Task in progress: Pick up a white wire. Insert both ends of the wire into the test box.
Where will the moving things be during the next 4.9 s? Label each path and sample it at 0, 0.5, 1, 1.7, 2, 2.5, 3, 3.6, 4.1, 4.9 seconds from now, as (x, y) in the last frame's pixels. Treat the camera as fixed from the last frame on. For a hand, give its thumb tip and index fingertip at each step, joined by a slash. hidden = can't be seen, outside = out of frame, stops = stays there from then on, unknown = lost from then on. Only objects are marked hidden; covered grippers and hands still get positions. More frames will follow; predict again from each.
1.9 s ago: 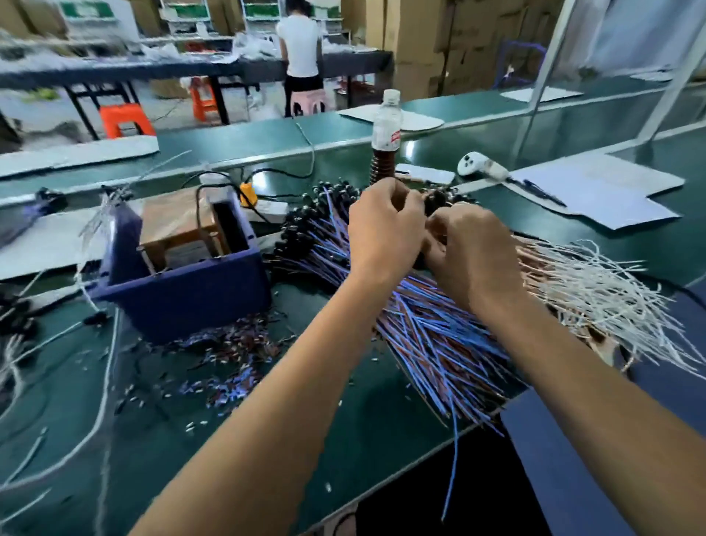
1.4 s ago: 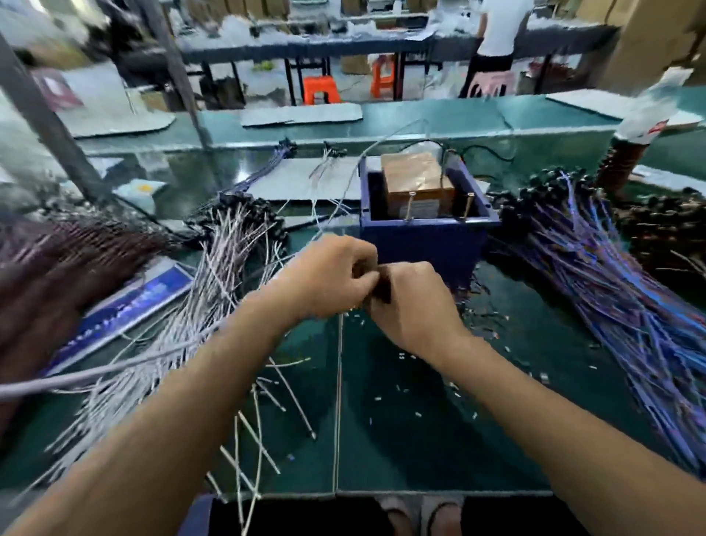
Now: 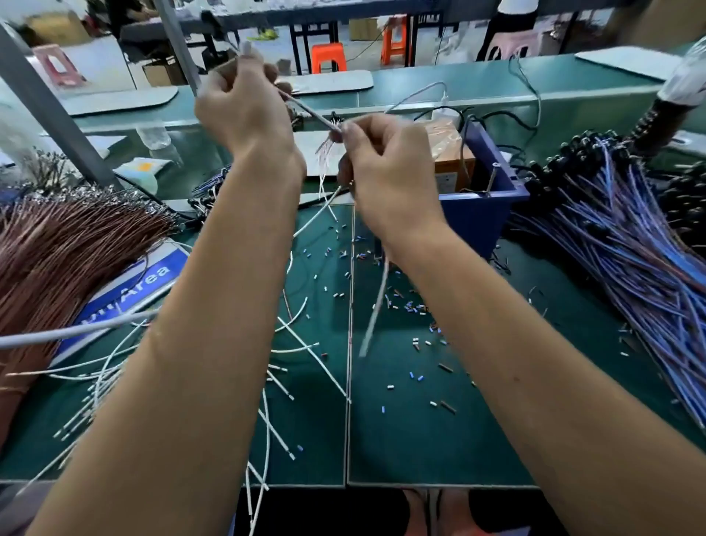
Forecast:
white and brown wire with small bulb: (334, 129) (444, 204) (471, 251) (483, 247) (477, 261) (474, 235) (466, 249) (460, 278) (474, 262) (444, 235)
left hand: (254, 55)/(262, 70) (381, 159)/(396, 186) (457, 252)/(452, 260) (460, 260)/(461, 283) (468, 250)/(476, 268) (460, 246)/(468, 256) (446, 243)/(466, 253) (444, 235)/(448, 248) (459, 241)/(470, 254) (395, 209)/(402, 214)
right hand: (348, 128)/(336, 152) (485, 179)/(480, 173) (483, 243)/(484, 236) (491, 241)/(485, 246) (486, 249)/(485, 256) (510, 236)/(514, 243) (597, 210)/(581, 212) (485, 255)/(484, 309) (469, 263)/(467, 288) (521, 224)/(521, 203)

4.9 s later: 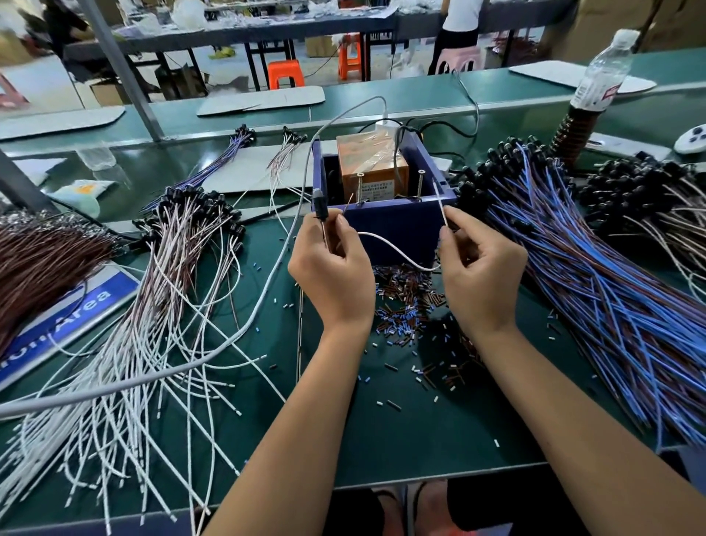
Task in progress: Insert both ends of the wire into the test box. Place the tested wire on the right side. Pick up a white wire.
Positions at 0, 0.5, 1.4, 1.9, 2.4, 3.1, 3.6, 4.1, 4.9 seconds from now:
white and brown wire with small bulb: (381, 240) (383, 240) (559, 200) outside outside outside hidden hidden hidden
left hand: (331, 218)/(339, 222) (338, 214)/(345, 218) (512, 170)/(524, 180) outside outside outside outside (665, 181)/(670, 177) (246, 256)/(243, 256)
right hand: (450, 225)/(449, 205) (448, 231)/(443, 210) (661, 203)/(686, 160) outside outside outside outside (679, 227)/outside (262, 282)/(263, 279)

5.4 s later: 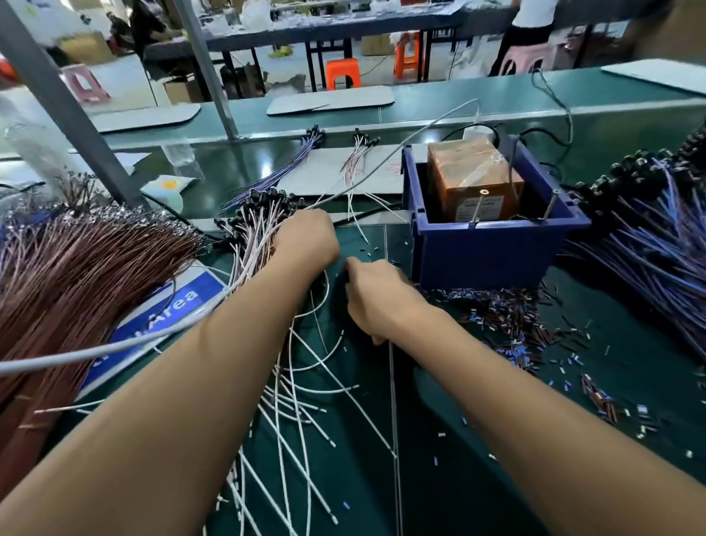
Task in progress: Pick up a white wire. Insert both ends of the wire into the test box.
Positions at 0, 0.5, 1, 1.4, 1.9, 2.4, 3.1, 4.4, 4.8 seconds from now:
white and brown wire with small bulb: hidden (327, 281) (512, 119) (536, 237) (525, 278) (528, 274) (527, 254) (514, 275) (517, 280)
left hand: (318, 244)/(319, 242) (360, 219)/(360, 221) outside (508, 218)/(497, 221) (519, 258)/(514, 264) (511, 281)/(517, 286) (501, 265)/(507, 272) (496, 250)/(527, 258) (516, 259)/(552, 274)
right hand: (365, 285)/(357, 284) (347, 263)/(346, 267) (536, 150)/(507, 163) (571, 222)/(567, 229) (536, 261)/(538, 273) (546, 262)/(550, 272) (565, 253)/(526, 306) (529, 267)/(545, 321) (518, 285)/(524, 328)

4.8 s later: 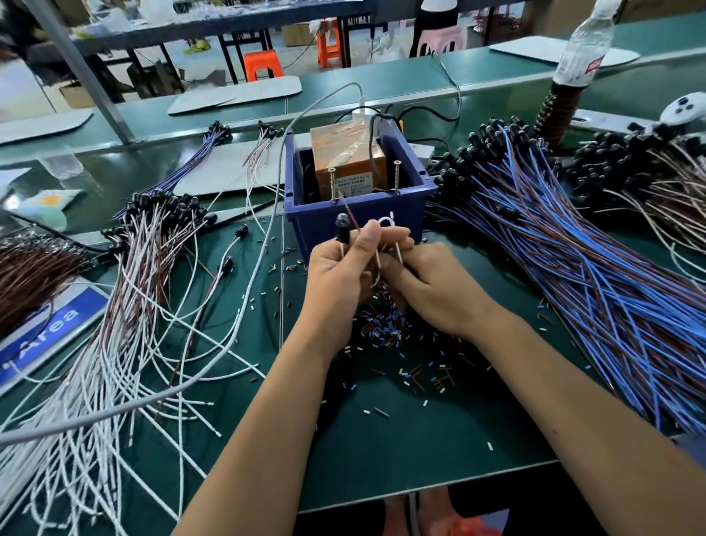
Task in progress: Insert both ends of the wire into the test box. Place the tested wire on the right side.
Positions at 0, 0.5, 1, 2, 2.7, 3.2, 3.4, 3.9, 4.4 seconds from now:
white and brown wire with small bulb: (378, 249) (386, 254) (368, 236) (368, 211) (363, 223) (362, 225) (358, 227) (616, 172) outside
left hand: (371, 228)/(404, 239) (375, 229)/(402, 250) (350, 221)/(380, 235) (306, 211)/(327, 208) (306, 229)/(310, 222) (308, 224)/(315, 234) (291, 218)/(300, 220) (573, 114)/(592, 106) outside
right hand: (380, 252)/(396, 292) (405, 223)/(402, 241) (382, 246)/(391, 251) (458, 197)/(456, 180) (433, 200)/(426, 186) (419, 206)/(416, 188) (428, 204)/(424, 188) outside outside

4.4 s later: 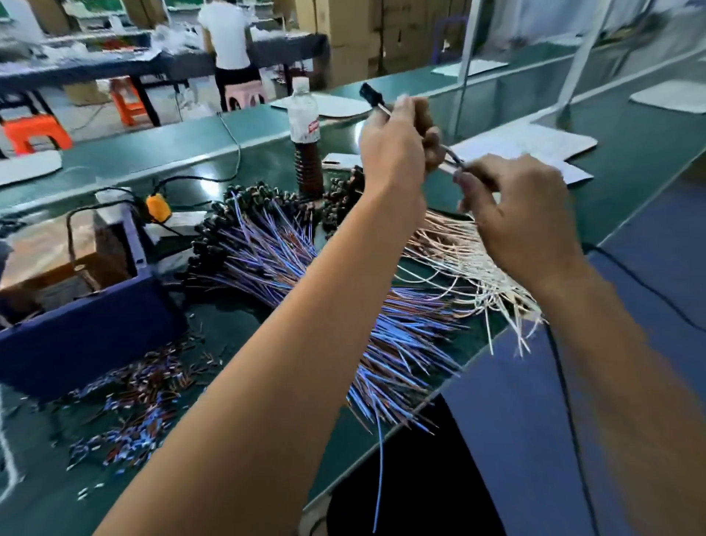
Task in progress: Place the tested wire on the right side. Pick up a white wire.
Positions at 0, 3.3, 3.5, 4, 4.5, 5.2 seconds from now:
white and brown wire with small bulb: hidden hidden (105, 352) (130, 357) (130, 367) (86, 341)

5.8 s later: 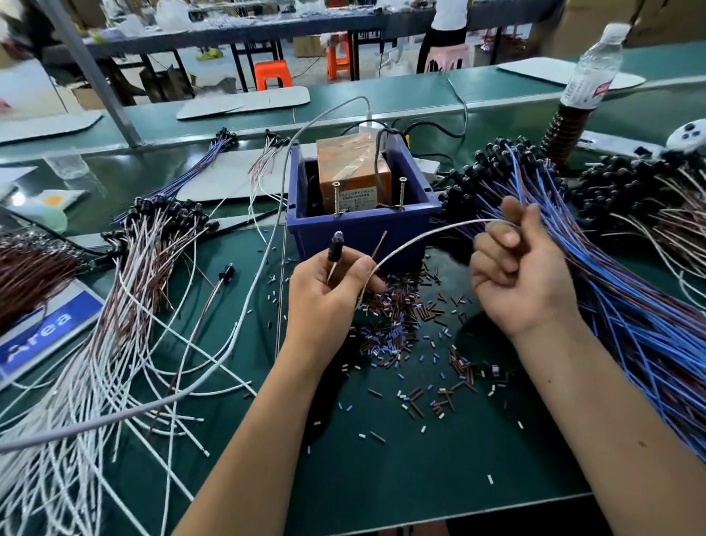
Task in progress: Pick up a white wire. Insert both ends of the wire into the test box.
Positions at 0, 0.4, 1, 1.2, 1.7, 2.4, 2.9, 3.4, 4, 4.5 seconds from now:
white and brown wire with small bulb: (395, 253) (394, 308) (378, 398) (381, 394) (381, 347) (371, 340) (371, 346) (479, 335) outside outside
left hand: (366, 259)/(374, 271) (317, 233)/(326, 248) (383, 255)/(389, 267) (375, 251)/(383, 261) (307, 239)/(308, 233) (326, 226)/(327, 224) (326, 226)/(334, 221) (425, 192)/(436, 194) outside outside
right hand: (520, 204)/(503, 205) (484, 213)/(458, 196) (392, 270)/(389, 317) (398, 258)/(394, 304) (456, 222)/(422, 261) (439, 193)/(422, 213) (435, 197)/(419, 208) (589, 185)/(552, 192) outside outside

